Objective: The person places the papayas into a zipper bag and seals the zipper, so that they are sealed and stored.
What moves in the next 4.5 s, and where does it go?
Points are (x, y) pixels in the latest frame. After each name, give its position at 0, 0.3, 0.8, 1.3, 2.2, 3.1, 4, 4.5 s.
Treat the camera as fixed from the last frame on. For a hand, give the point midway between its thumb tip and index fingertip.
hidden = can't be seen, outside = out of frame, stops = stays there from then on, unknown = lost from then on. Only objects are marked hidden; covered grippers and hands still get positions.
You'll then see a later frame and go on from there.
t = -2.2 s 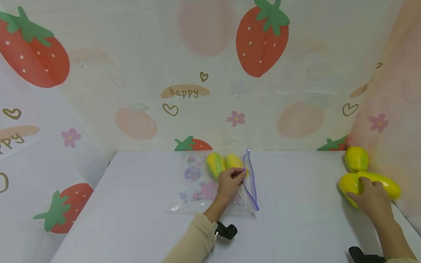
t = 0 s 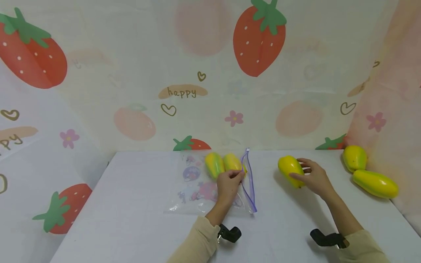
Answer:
yellow papaya with green stripe: (214, 165) (214, 165) (214, 165) (214, 165) (208, 165) (201, 164) (196, 164) (196, 164)
yellow papaya: (234, 165) (234, 165) (234, 165) (234, 165) (225, 165) (218, 165) (213, 168) (213, 168)
yellow papaya: (291, 172) (283, 170) (271, 169) (261, 171) (251, 171) (238, 165) (232, 165) (232, 165)
right hand: (285, 164) (277, 164) (266, 163) (257, 164) (245, 164) (241, 163) (241, 163) (255, 160)

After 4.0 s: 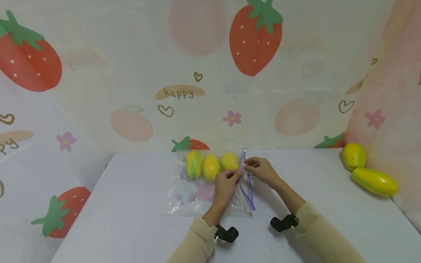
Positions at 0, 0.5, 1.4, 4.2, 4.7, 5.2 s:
yellow papaya: (375, 182) (375, 182) (375, 182) (373, 181) (372, 181) (359, 182)
right hand: (240, 163) (253, 160) (285, 155) (359, 176) (361, 178) unknown

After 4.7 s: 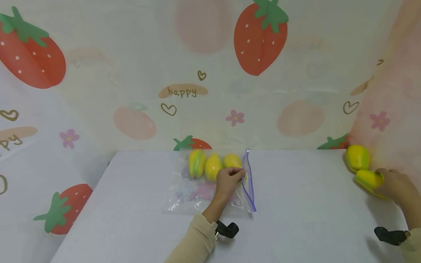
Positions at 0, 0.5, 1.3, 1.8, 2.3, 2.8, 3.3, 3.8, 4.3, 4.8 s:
yellow papaya: (376, 183) (363, 183) (341, 183) (324, 179) (307, 176) (292, 176) (282, 179) (267, 184) (254, 188) (249, 188)

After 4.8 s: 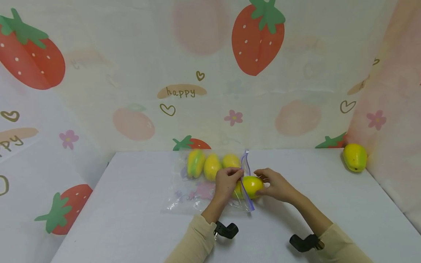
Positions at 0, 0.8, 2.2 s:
yellow papaya: (247, 187) (234, 191) (231, 191)
right hand: (249, 180) (242, 183) (290, 149)

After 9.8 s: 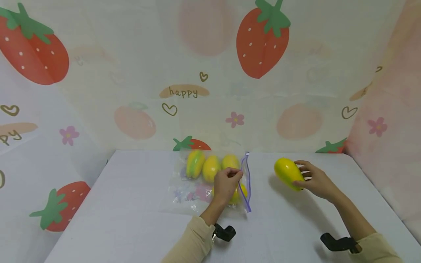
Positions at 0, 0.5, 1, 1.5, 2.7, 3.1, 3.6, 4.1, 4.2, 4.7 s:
yellow papaya: (230, 193) (230, 193) (225, 193) (211, 192) (193, 188) stops
yellow papaya: (289, 174) (274, 184) (260, 192) (247, 190) (224, 194) stops
right hand: (284, 169) (270, 178) (255, 186) (245, 184) (238, 187) (244, 180) (248, 172) (250, 160) (250, 158) (247, 154)

